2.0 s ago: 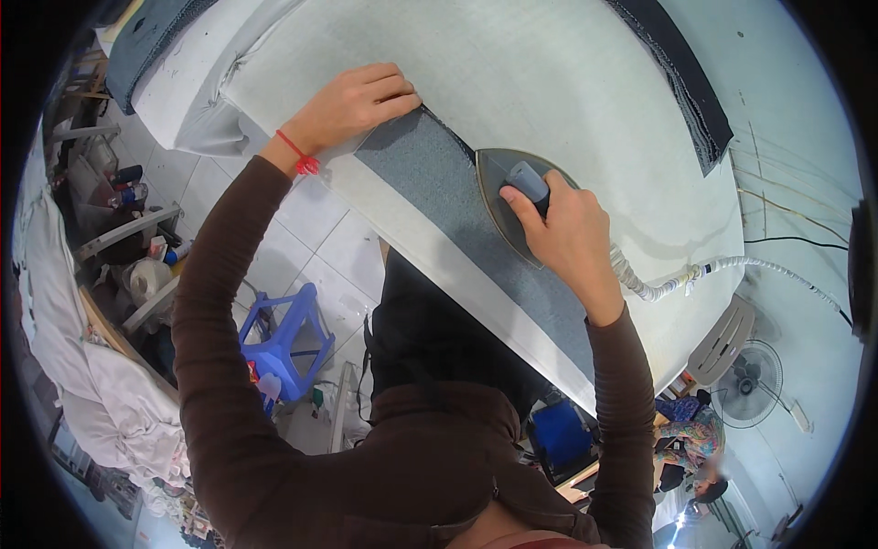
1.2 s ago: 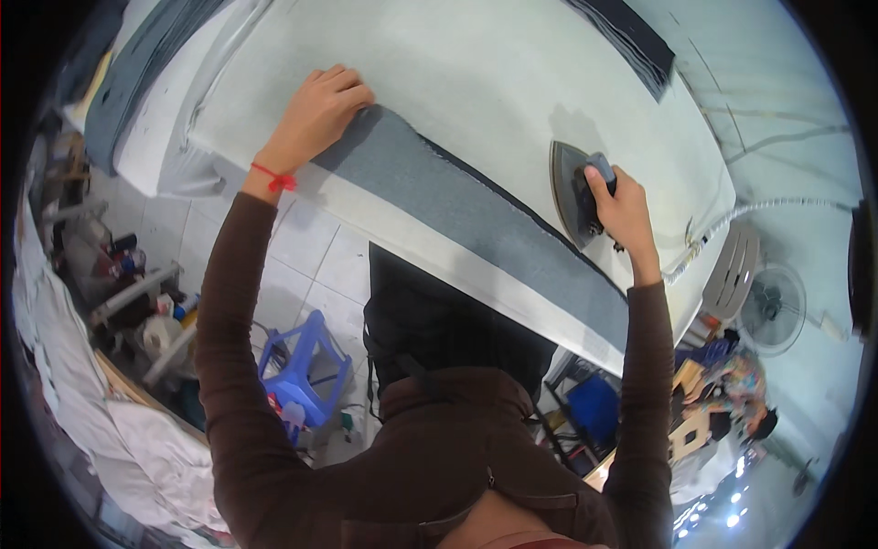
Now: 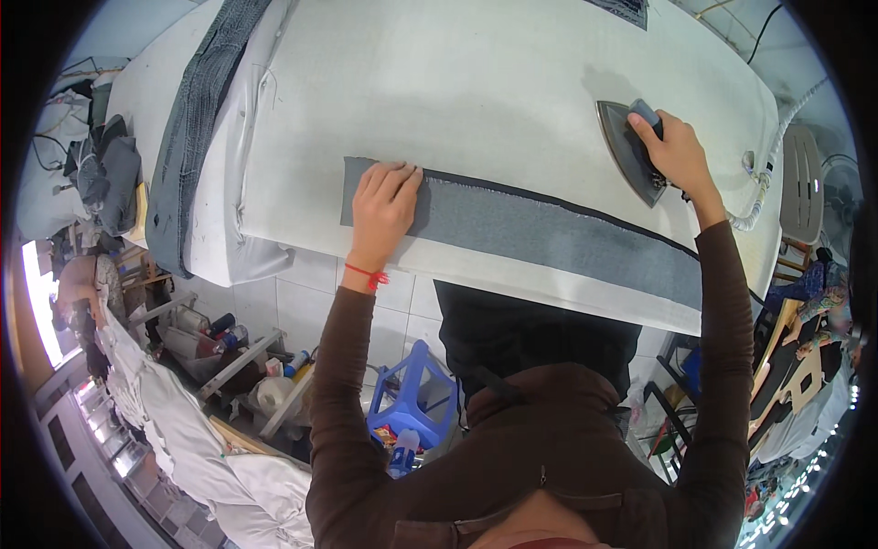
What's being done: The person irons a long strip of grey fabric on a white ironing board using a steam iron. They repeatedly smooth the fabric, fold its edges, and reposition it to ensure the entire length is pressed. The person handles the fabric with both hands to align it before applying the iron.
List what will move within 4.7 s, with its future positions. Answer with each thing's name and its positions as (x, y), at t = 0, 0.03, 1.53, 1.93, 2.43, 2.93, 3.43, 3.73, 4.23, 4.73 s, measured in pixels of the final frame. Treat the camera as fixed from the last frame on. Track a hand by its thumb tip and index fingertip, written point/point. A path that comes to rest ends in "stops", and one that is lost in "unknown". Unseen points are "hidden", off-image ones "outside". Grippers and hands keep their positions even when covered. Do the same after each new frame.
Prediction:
steam iron: (634, 148) (631, 149) (478, 173) (478, 174) (489, 173) (485, 174) (498, 170) (510, 161) (485, 154) (477, 152)
left hand: (410, 184)/(418, 170) (410, 186)/(419, 170) (369, 181)/(377, 162) (367, 187)/(373, 165) (374, 178)/(379, 165) (369, 187)/(374, 166) (373, 189)/(368, 168) (374, 188)/(367, 169) (377, 188)/(370, 172) (376, 189)/(369, 177)
right hand: (629, 111)/(652, 136) (627, 114)/(650, 138) (432, 191)/(476, 174) (430, 189)/(475, 172) (438, 187)/(481, 169) (431, 186)/(476, 170) (428, 182)/(476, 164) (433, 174)/(480, 157) (409, 170)/(455, 149) (401, 165)/(434, 143)

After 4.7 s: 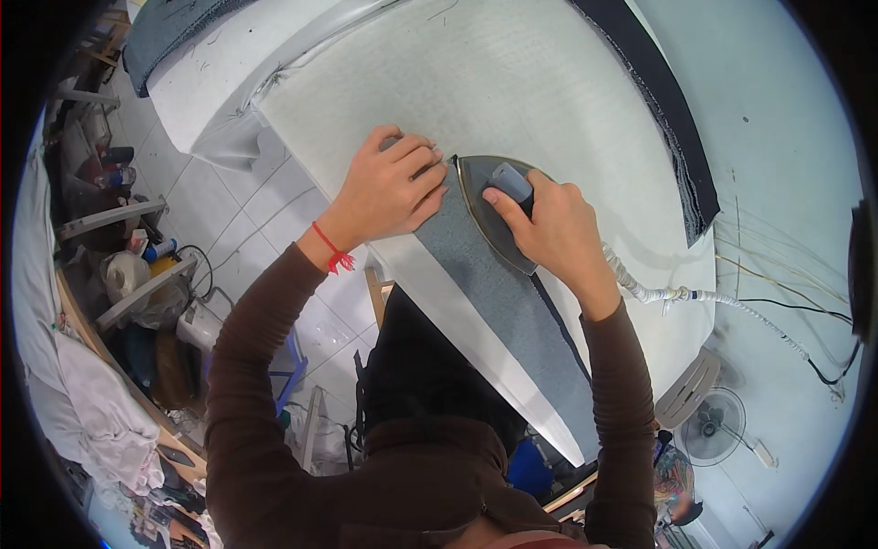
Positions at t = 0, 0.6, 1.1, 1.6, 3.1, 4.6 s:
steam iron: (501, 202) (507, 208) (501, 202) (492, 200) (677, 280) (677, 280)
grey fabric strip with folded edge: (510, 299) (510, 299) (510, 299) (510, 299) (529, 347) (535, 366)
left hand: (435, 184)/(442, 168) (445, 159)/(438, 158) (428, 158)/(426, 145) (350, 133)/(338, 103) (399, 92)/(360, 83) (312, 40)/(300, 34)
right hand: (491, 194)/(526, 199) (489, 201)/(532, 213) (482, 194)/(525, 206) (470, 184)/(512, 196) (647, 447)/(634, 447) (596, 450)/(593, 446)

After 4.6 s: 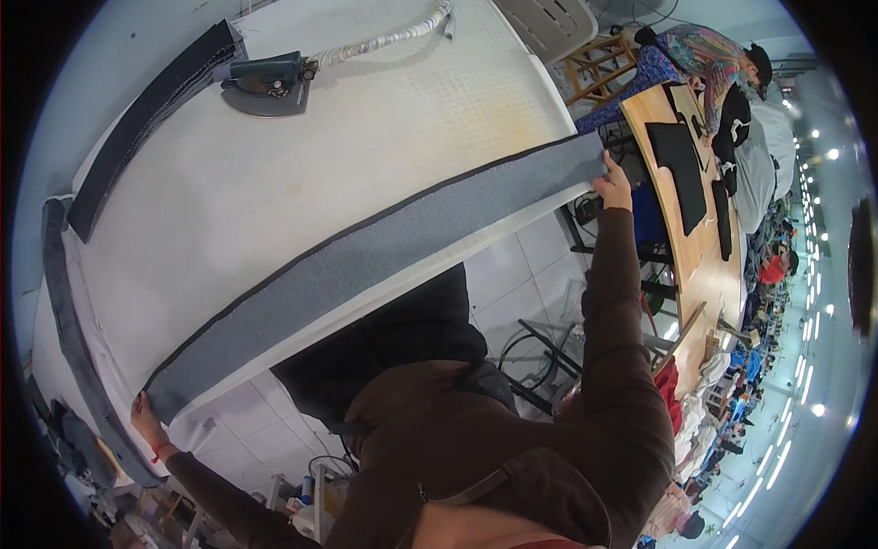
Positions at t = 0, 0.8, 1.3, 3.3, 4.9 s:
grey fabric strip with folded edge: (384, 247) (399, 237) (327, 268) (145, 75) (121, 144)
left hand: (139, 387)/(139, 388) (283, 302)/(282, 281) (340, 299)/(336, 280) (95, 279)/(95, 275) (89, 380)/(88, 380)
right hand: (602, 148)/(596, 149) (523, 164)/(522, 155) (375, 278)/(364, 270) unknown

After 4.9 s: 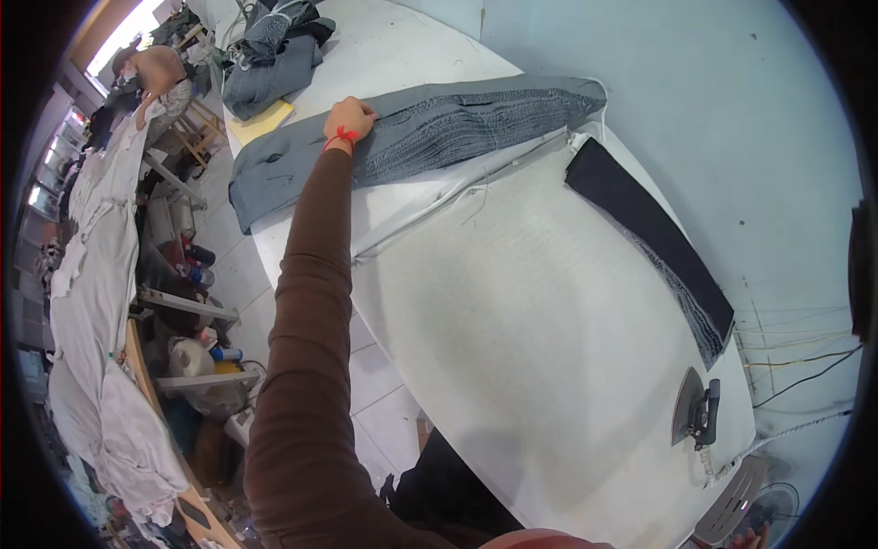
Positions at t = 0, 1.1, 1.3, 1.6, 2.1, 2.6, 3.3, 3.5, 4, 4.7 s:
grey fabric strip: (398, 107) (515, 473) (635, 512) outside (556, 491) (555, 497) (546, 483) (542, 482) (523, 448) (521, 459)
left hand: (372, 116)/(369, 113) (489, 482)/(468, 428) (523, 526)/(571, 469) (530, 541)/(532, 520) (471, 379)/(477, 342) (494, 407)/(500, 373) (404, 301)/(393, 274) (376, 290)/(359, 262) (385, 263)/(372, 240) (526, 402)/(545, 378)

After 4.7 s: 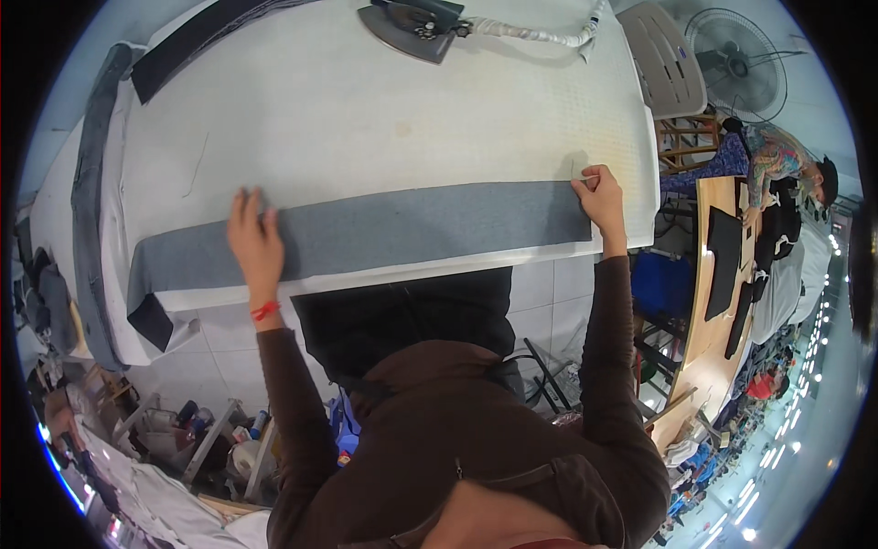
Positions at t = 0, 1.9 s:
grey fabric strip: (377, 231) (401, 193)
left hand: (270, 209)/(255, 182) (344, 188)/(319, 157)
right hand: (575, 181)/(584, 176) (591, 188)/(608, 174)

